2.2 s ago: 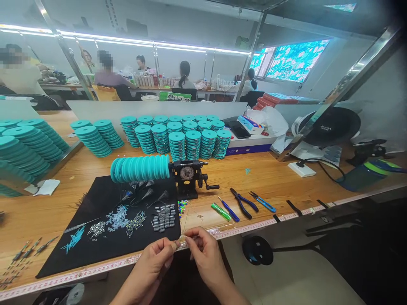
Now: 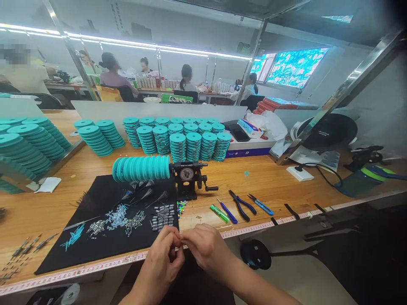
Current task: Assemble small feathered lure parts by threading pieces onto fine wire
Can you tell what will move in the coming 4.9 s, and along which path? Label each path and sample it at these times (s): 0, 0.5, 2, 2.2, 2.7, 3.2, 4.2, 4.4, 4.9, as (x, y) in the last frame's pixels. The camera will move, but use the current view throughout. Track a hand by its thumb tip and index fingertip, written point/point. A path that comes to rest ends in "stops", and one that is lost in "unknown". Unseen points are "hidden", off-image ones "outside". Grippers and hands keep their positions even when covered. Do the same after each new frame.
bunch of fine wires with small lure pieces: (182, 245) (184, 234) (187, 245) (186, 244) (186, 247) (185, 231) (186, 232) (186, 241) (183, 242)
left hand: (179, 246)/(181, 252) (181, 245)/(186, 252) (188, 245)/(181, 253) (190, 243)/(182, 254) (184, 249)/(183, 257) (181, 242)/(187, 245) unknown
right hand: (186, 238)/(182, 243) (185, 225)/(183, 230) (197, 239)/(196, 246) (187, 260)/(183, 253) (192, 259)/(183, 260) (181, 227)/(181, 231) (180, 227)/(181, 228) (201, 222)/(200, 226) (190, 251)/(184, 255)

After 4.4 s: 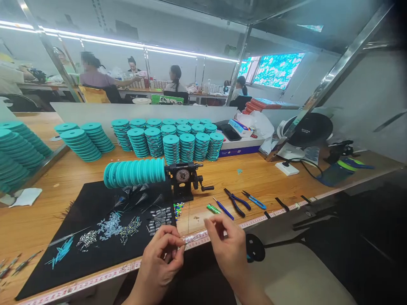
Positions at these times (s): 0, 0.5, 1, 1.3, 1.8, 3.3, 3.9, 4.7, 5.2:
bunch of fine wires with small lure pieces: (186, 242) (184, 244) (186, 241) (187, 245) (181, 238) (183, 246) (180, 239) stops
left hand: (182, 243)/(184, 251) (181, 249)/(186, 254) (184, 248)/(188, 253) (184, 248)/(185, 255) (175, 252)/(186, 247) (178, 247)/(179, 255) (176, 251)/(185, 250) (171, 249)/(178, 251) (176, 246)/(174, 256)
right hand: (200, 222)/(200, 226) (191, 252)/(185, 257) (187, 224)/(186, 226) (189, 261)/(188, 259) (179, 232)/(179, 237) (187, 259)/(187, 256) (175, 235)/(175, 237) (178, 238)/(175, 244) (204, 222)/(201, 231)

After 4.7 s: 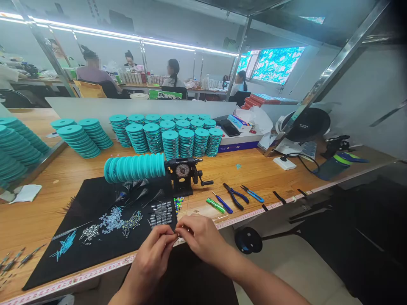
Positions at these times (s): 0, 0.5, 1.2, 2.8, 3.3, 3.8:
bunch of fine wires with small lure pieces: (177, 235) (180, 234) (179, 237) hidden hidden (179, 222)
right hand: (180, 230)/(177, 235) (204, 215)/(202, 223) (185, 245)/(179, 249) unknown

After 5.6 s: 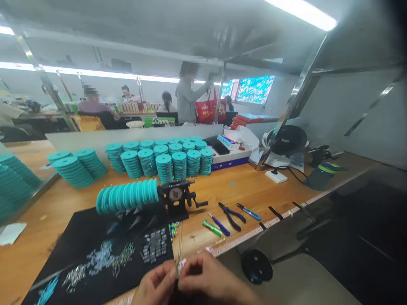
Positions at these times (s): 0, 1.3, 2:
left hand: (179, 268)/(182, 280) (181, 262)/(183, 278) (177, 266)/(175, 287)

